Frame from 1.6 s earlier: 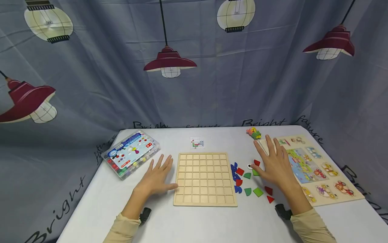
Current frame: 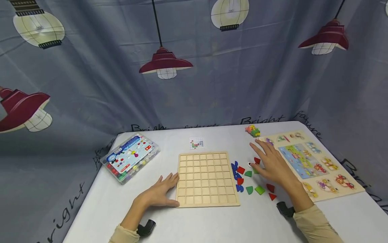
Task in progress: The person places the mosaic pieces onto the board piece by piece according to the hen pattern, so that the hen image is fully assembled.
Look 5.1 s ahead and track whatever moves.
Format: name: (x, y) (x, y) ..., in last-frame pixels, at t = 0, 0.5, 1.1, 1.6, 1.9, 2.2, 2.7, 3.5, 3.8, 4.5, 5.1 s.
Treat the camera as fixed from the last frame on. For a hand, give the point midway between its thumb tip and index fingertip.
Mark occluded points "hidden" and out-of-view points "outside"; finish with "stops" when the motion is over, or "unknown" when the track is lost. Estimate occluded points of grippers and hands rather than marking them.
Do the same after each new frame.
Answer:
right hand: (255, 155) (247, 168) (243, 184) (246, 183) (245, 184) (245, 184) (246, 185) (250, 186) (250, 185) (249, 185) (244, 181)

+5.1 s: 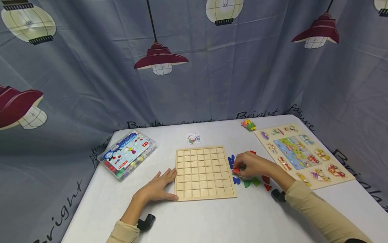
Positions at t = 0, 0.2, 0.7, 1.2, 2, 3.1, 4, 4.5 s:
red quarter-circle mosaic piece: (236, 171) (232, 169) (220, 164) (206, 161) (191, 157) (187, 159) stops
right hand: (240, 174) (236, 172) (224, 166) (210, 162) (195, 159) (191, 161) (192, 160) (197, 161)

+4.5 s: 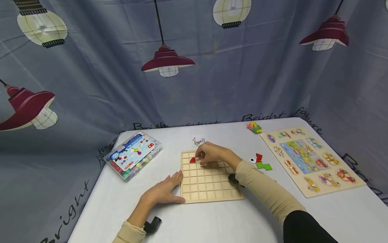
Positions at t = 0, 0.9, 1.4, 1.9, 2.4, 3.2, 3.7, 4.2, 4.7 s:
right hand: (202, 163) (229, 159) (249, 156) (259, 158) (261, 161) (260, 161) (262, 163) (262, 165) (257, 163)

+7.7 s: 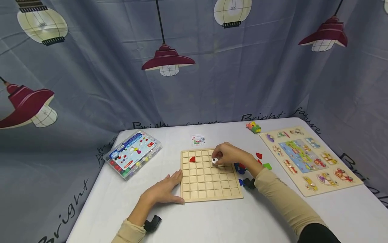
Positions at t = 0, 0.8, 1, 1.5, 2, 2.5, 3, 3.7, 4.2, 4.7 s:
white eye mosaic piece: (215, 161) (199, 164) (196, 165) (193, 165) stops
right hand: (218, 163) (203, 166) (200, 167) (197, 167) (196, 168) (195, 168) (196, 167) (205, 165) (219, 164) (238, 161)

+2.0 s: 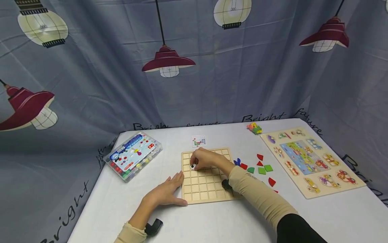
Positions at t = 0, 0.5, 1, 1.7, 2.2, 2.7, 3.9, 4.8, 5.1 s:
right hand: (196, 169) (196, 169) (196, 169) (205, 167) (220, 165) (238, 163) (260, 164) (261, 167) (263, 167)

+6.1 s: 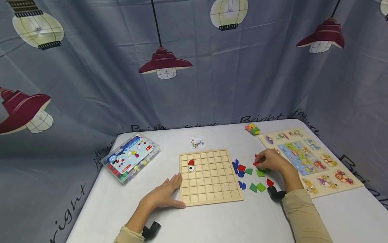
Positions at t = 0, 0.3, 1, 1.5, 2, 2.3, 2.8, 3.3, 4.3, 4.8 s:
red triangle mosaic piece: (255, 164) (251, 164) (226, 161) (216, 162) (206, 163) (202, 164) (187, 167) stops
right hand: (260, 167) (255, 167) (231, 163) (219, 163) (210, 165) (205, 166) (192, 170) (189, 171) stops

